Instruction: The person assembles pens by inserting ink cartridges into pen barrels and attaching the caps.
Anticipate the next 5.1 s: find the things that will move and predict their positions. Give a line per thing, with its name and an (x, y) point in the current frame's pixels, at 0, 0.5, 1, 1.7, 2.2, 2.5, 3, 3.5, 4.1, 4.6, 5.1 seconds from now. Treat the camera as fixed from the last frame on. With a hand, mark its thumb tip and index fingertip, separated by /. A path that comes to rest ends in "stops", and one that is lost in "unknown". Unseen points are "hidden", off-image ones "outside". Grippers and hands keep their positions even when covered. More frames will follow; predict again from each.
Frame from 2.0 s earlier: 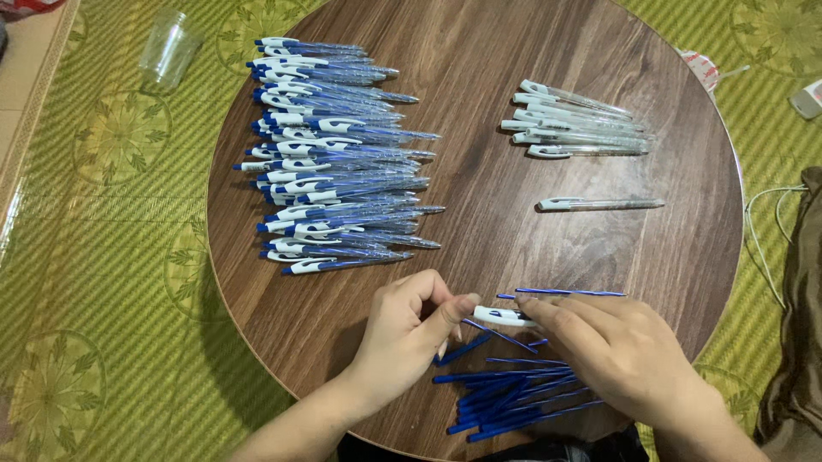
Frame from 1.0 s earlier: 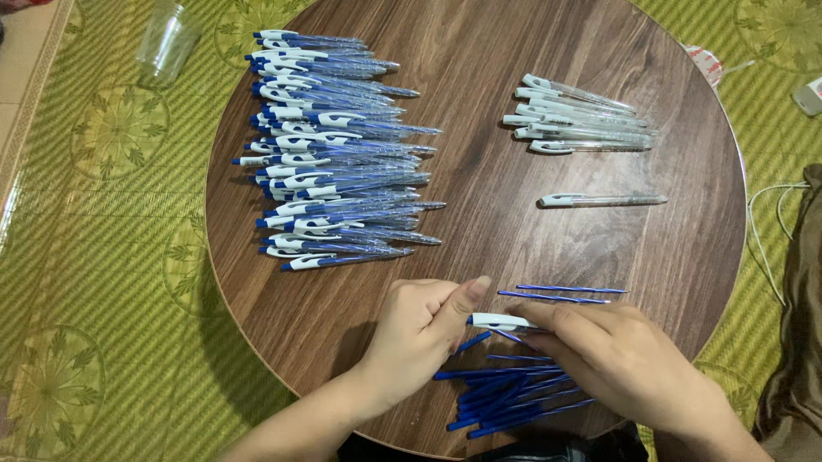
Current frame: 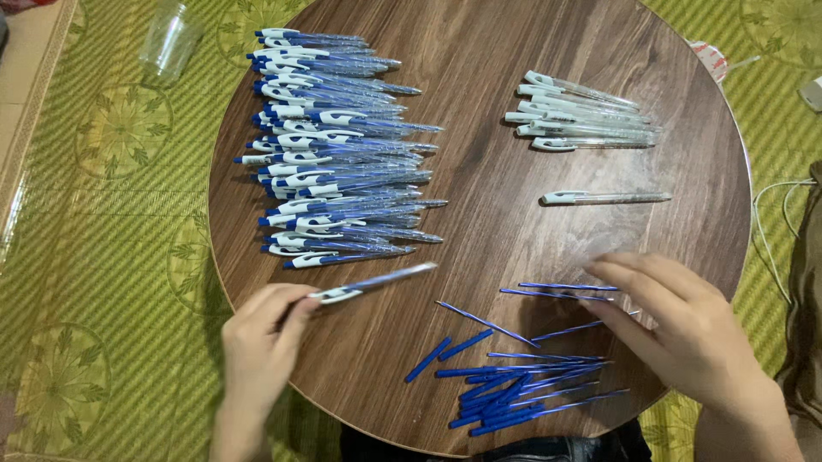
clear pen with white clip: (606, 198) (606, 198) (593, 199) (582, 275) (610, 272) (609, 291) (582, 318) (583, 319) (572, 325) (602, 331) (586, 330)
thin blue ink cartridge: (488, 325) (488, 325) (488, 325) (488, 325) (464, 307) (471, 305) (511, 289) hidden hidden hidden hidden
blue pen plunger: (428, 359) (428, 359) (431, 360) (434, 330) (463, 340) (488, 349) (379, 300) (383, 324) (464, 331) (520, 330) (529, 329)
left hand: (314, 303)/(315, 293) (330, 296)/(311, 267) (432, 383)/(412, 360) (446, 332)/(422, 336) (527, 341)/(513, 355) (475, 337)/(503, 338) (458, 291)/(408, 309) (467, 303)/(415, 325) (531, 329)/(483, 338) (492, 322)/(498, 330) (520, 334)/(517, 323)
right hand: (593, 307)/(589, 269) (637, 289)/(636, 266) (604, 216)/(589, 184) (591, 282)/(573, 263) (626, 281)/(601, 256) (620, 302)/(599, 270) (587, 328)/(562, 285) (586, 327)/(562, 283) (568, 335)/(550, 293) (592, 333)/(575, 315) (582, 333)/(569, 311)

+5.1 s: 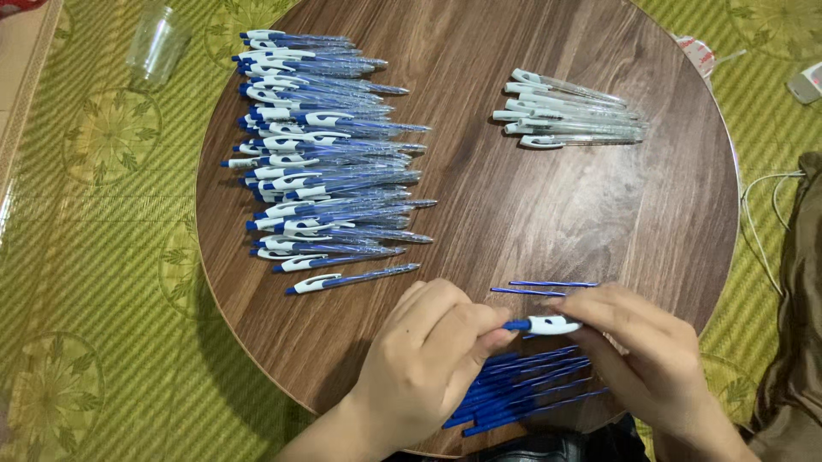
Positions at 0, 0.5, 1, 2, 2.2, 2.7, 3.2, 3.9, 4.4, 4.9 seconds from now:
clear pen with white clip: (569, 326) (560, 326) (555, 325) (550, 324) (550, 326) (542, 316) (550, 317) (546, 337) (545, 349) (550, 354)
blue pen plunger: (514, 326) (493, 327) (506, 327) hidden hidden hidden hidden hidden hidden hidden
left hand: (505, 331)/(502, 320) (467, 335)/(474, 298) (471, 339)/(488, 320) (496, 317)/(489, 329) (496, 320)/(487, 331) (473, 327)/(473, 314) (454, 316)/(447, 314) (481, 343)/(479, 339) (473, 359)/(467, 345) (484, 338)/(466, 355)
right hand: (569, 328)/(556, 307) (559, 337)/(540, 312) (564, 337)/(543, 313) (564, 332)/(560, 315) (562, 336)/(553, 316) (563, 328)/(553, 303) (575, 324)/(569, 309) (581, 347)/(567, 320) (564, 359)/(566, 332) (604, 380)/(584, 341)

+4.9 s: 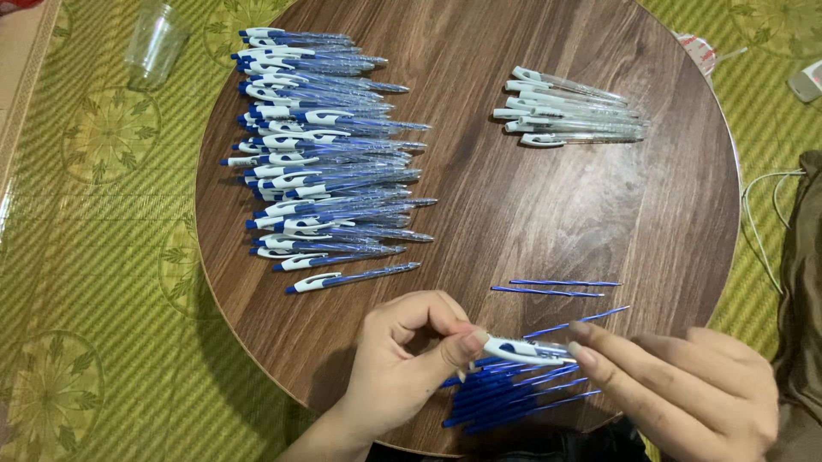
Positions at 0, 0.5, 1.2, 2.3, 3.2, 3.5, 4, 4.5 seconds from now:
clear pen with white clip: (550, 353) (555, 357) (559, 367) (375, 266) (386, 265) stops
clear pen with white clip: hidden hidden hidden (576, 139) (576, 139) (573, 139) (553, 159) (497, 194)
thin blue ink cartridge: (547, 291) (547, 291) (547, 291) (532, 293) (460, 193) (455, 188) (454, 179) hidden
left hand: (484, 337)/(465, 353) (480, 352)/(475, 342) (482, 376)/(484, 361) (332, 275)/(332, 262) (430, 200)/(437, 190) (427, 196)/(432, 184) (422, 192)/(427, 180) (469, 210)/(476, 188)
right hand: (604, 378)/(584, 340) (599, 392)/(599, 350) (593, 365)/(591, 346) (570, 309)/(564, 306) (587, 135)/(584, 110) (578, 146)/(576, 125) (562, 162)/(549, 153) (523, 191)/(504, 189)

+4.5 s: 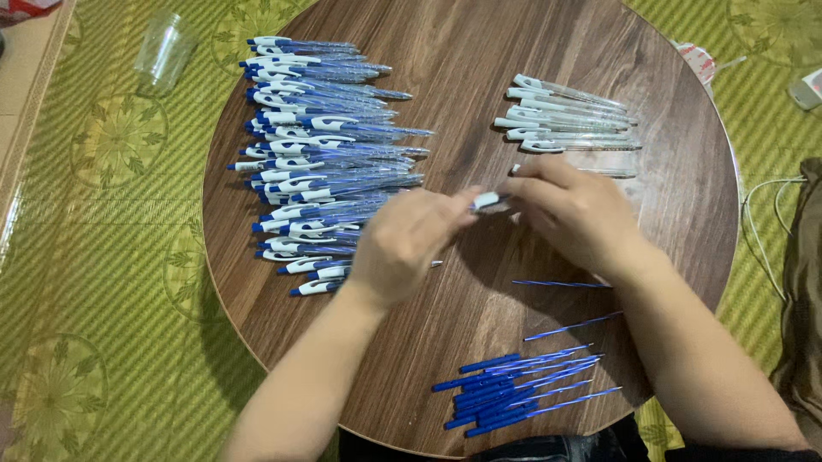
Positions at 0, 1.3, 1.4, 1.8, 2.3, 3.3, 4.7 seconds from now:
clear pen with white clip: (501, 199) (581, 133) (570, 140) (513, 195) (510, 199) (501, 206) (512, 210)
blue pen plunger: (489, 363) (520, 297) (499, 255) (457, 212) (461, 209) (435, 215) (461, 221)
left hand: (473, 214)/(480, 193) (517, 307)/(511, 294) (497, 267)/(494, 255) (452, 217)/(452, 210) (449, 212)/(449, 211) (440, 220)/(446, 182) (460, 219)/(457, 223)
right hand: (525, 196)/(508, 194) (569, 144)/(582, 144) (565, 146)/(575, 148) (522, 192)/(511, 184) (512, 199)/(511, 196) (506, 202)/(512, 204) (522, 200)/(514, 195)

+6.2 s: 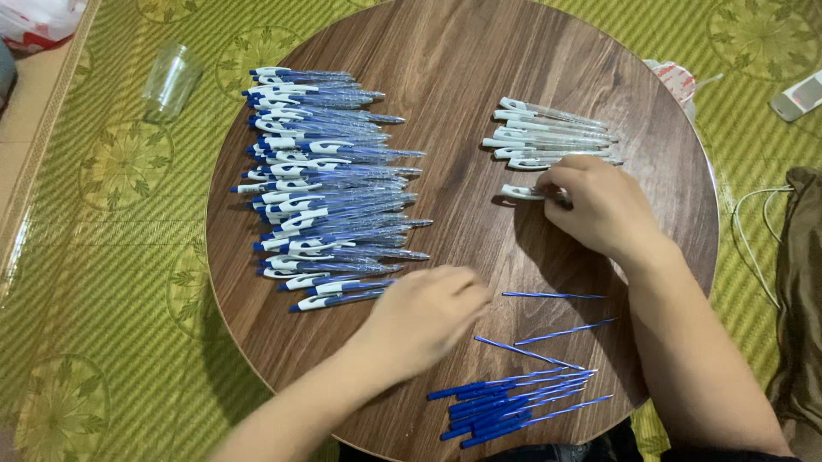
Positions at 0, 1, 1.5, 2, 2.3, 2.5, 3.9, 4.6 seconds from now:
clear pen with white clip: (546, 195) (578, 173) (563, 177) (551, 187) (505, 215) (535, 176) (560, 153) (555, 157)
thin blue ink cartridge: (554, 295) (521, 256) (478, 199) (486, 200) hidden hidden hidden hidden
bunch of blue plungers and cartridges: (501, 406) (501, 406) (501, 406) (501, 406) (501, 406) (501, 406) (492, 310) (492, 313)
left hand: (481, 307)/(485, 301) (467, 256)/(488, 236) (452, 204)/(437, 213) (457, 205)/(441, 216) (502, 236)/(483, 206) (501, 266)/(489, 260) (467, 335)/(457, 331) (473, 343)/(456, 327)
right hand: (547, 204)/(548, 186) (574, 179)/(565, 167) (573, 181)/(558, 174) (556, 190)/(545, 179) (507, 217)/(494, 205) (523, 196)/(528, 177) (543, 169)/(552, 157) (540, 173)/(549, 161)

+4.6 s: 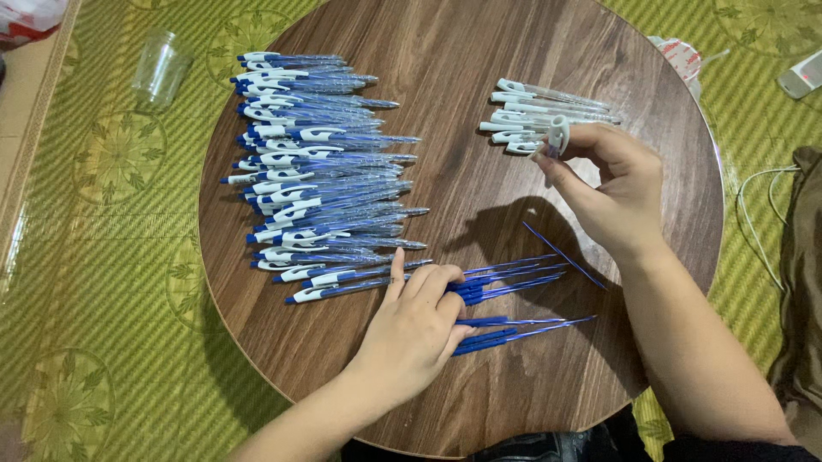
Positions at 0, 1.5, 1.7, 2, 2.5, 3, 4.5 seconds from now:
clear pen with white clip: (555, 139) (512, 199) (510, 199) (515, 191) (511, 188) (510, 195) hidden
left hand: (471, 334)/(454, 318) (483, 214)/(481, 213) (479, 215)/(470, 196) (472, 194)/(473, 191) (466, 189)/(469, 179) (458, 190)/(463, 199) (416, 208)/(410, 208)
right hand: (540, 156)/(549, 144) (523, 202)/(496, 185) (505, 203)/(496, 186) (506, 194)/(507, 179) (506, 191)/(504, 177) (504, 193)/(501, 179) (555, 158)/(542, 138)

